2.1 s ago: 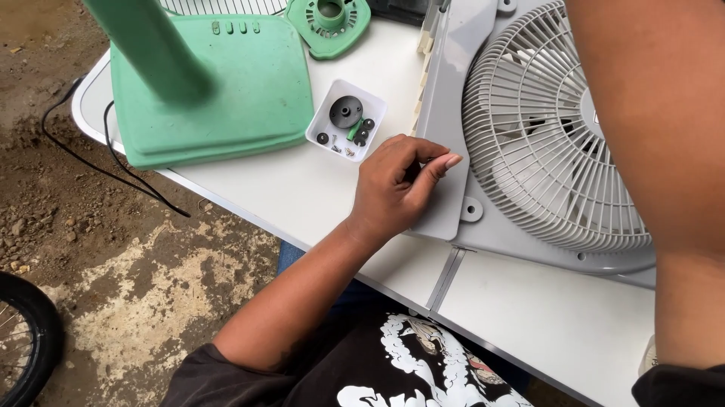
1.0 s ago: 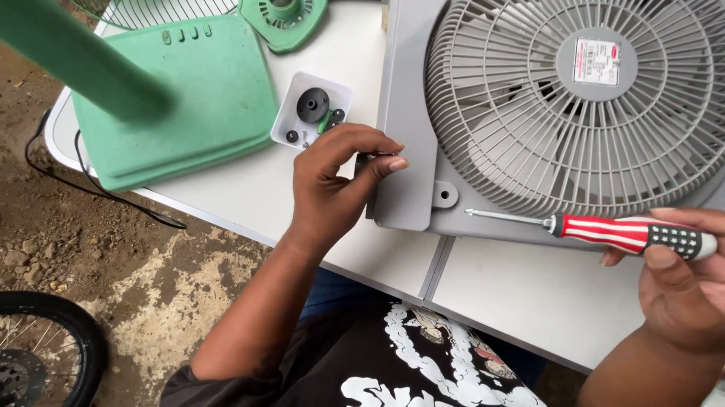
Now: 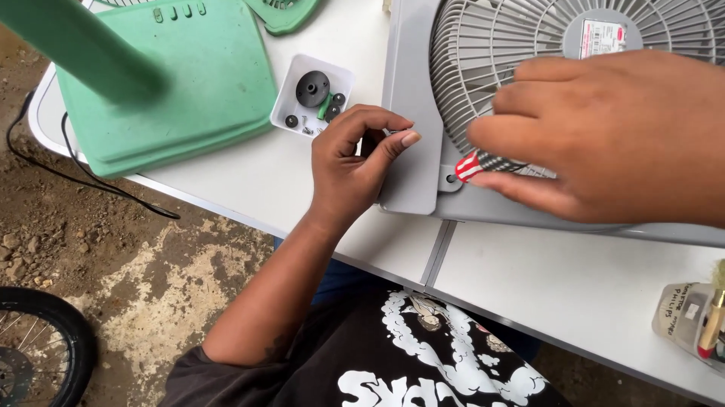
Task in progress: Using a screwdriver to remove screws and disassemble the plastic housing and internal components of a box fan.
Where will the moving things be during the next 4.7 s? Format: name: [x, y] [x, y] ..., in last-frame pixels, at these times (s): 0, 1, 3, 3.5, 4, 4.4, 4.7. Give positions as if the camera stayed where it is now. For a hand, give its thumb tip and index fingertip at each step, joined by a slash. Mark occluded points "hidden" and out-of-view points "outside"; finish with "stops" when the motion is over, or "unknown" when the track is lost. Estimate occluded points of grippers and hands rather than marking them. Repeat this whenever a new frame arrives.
American flag pattern screwdriver: [478, 164] [482, 167] hidden [575, 177] [575, 188] stops
small metal screw: hidden hidden [399, 145] [418, 167] [423, 177] stops
left hand: [413, 133]/[404, 131] [415, 126]/[405, 129] [415, 151]/[400, 142] [437, 173]/[419, 165] [442, 191]/[425, 177] [443, 190]/[426, 173] [439, 191]/[428, 181]
right hand: [482, 177]/[508, 138] [479, 187]/[531, 140] unknown

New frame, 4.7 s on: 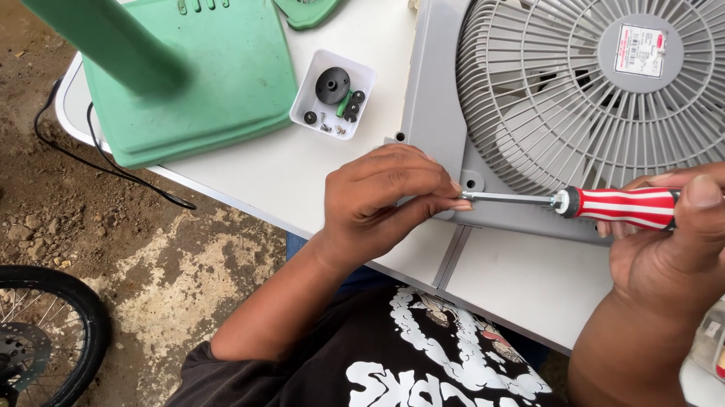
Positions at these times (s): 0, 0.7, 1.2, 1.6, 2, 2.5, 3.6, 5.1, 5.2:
American flag pattern screwdriver: [600, 205] [578, 237] [566, 227] [619, 168] [553, 74] [483, 74] [419, 100] [417, 97] [410, 108]
small metal screw: [443, 188] [435, 189] [430, 189] [454, 147] [428, 133] [398, 138] hidden hidden hidden
left hand: [462, 201]/[452, 192] [451, 222]/[443, 202] [478, 222]/[465, 186] [393, 165]/[363, 100] [405, 206]/[386, 138] [404, 204]/[389, 141] [406, 205]/[391, 142] [407, 134]/[409, 106] [401, 131]/[413, 107]
right hand: [700, 184]/[663, 194] [649, 261]/[626, 229] [637, 244]/[605, 221] outside/[700, 149] [599, 25]/[595, 60] [484, 33]/[520, 38] [397, 98]/[436, 78] [409, 120]/[459, 55] [418, 122]/[438, 63]

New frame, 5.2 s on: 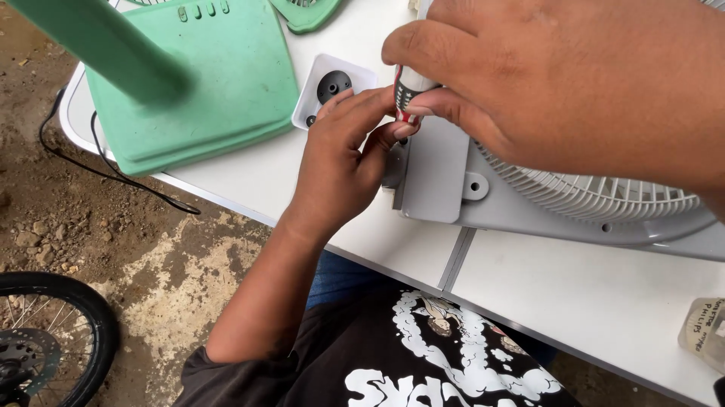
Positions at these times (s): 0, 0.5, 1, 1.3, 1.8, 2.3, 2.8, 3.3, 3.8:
American flag pattern screwdriver: [408, 99] [409, 102] [417, 109] [416, 87] [415, 92] [419, 80] [404, 83] [410, 96] hidden
left hand: [400, 124]/[411, 99] [404, 116]/[414, 69] [398, 123]/[400, 21] [420, 129]/[422, 60] [415, 125]/[414, 86] [422, 129]/[406, 107] [419, 133]/[418, 135] [387, 133]/[403, 133] [375, 134]/[396, 134]
right hand: [416, 113]/[435, 52] [412, 121]/[447, 43] [412, 119]/[452, 49] [377, 115]/[462, 54] [376, 114]/[457, 45] [371, 107]/[463, 49] [354, 108]/[448, 63] [379, 85]/[424, 65] [383, 67]/[424, 79]

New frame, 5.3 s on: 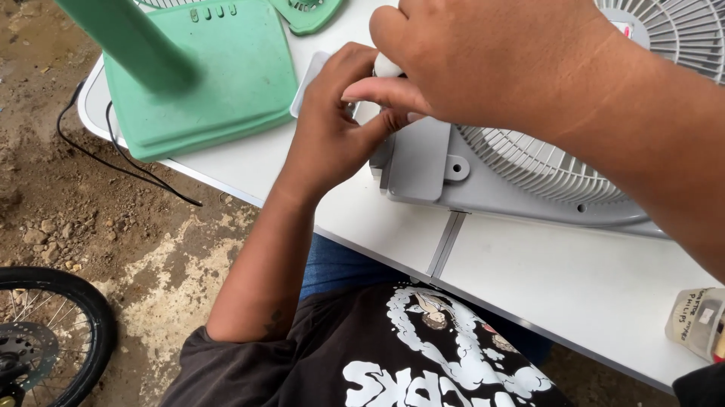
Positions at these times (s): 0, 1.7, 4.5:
American flag pattern screwdriver: [387, 70] [393, 94] [335, 130]
left hand: [406, 107]/[397, 70] [396, 103]/[389, 101] [382, 114]/[377, 98]
right hand: [362, 89]/[439, 38] [397, 99]/[424, 51] unknown

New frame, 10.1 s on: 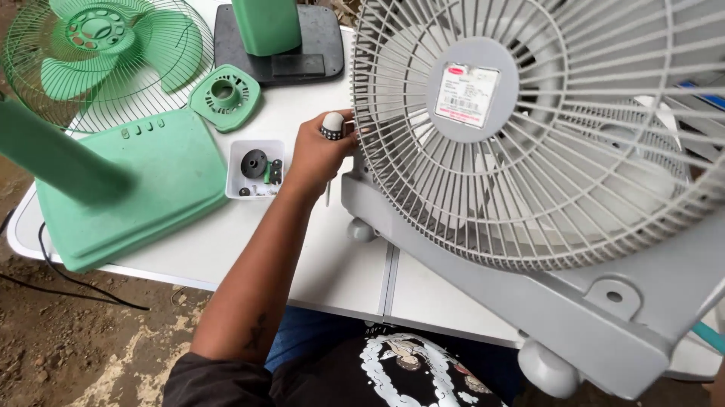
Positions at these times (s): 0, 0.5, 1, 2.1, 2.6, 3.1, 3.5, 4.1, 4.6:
American flag pattern screwdriver: [331, 136] [412, 192] [364, 195] [311, 229] [288, 246] [295, 243] [271, 227] [294, 212] [269, 209]
gray and cream box fan: [532, 141] [576, 120] [571, 100] [432, 116] [434, 124] [438, 132] [437, 141] stops
left hand: [366, 132]/[357, 111] [425, 152]/[427, 159] [392, 154]/[389, 142] [320, 169]/[329, 175] [306, 193]/[313, 201] [310, 196]/[315, 187] [305, 213]/[303, 191] [330, 215]/[325, 198] [304, 205]/[301, 190]

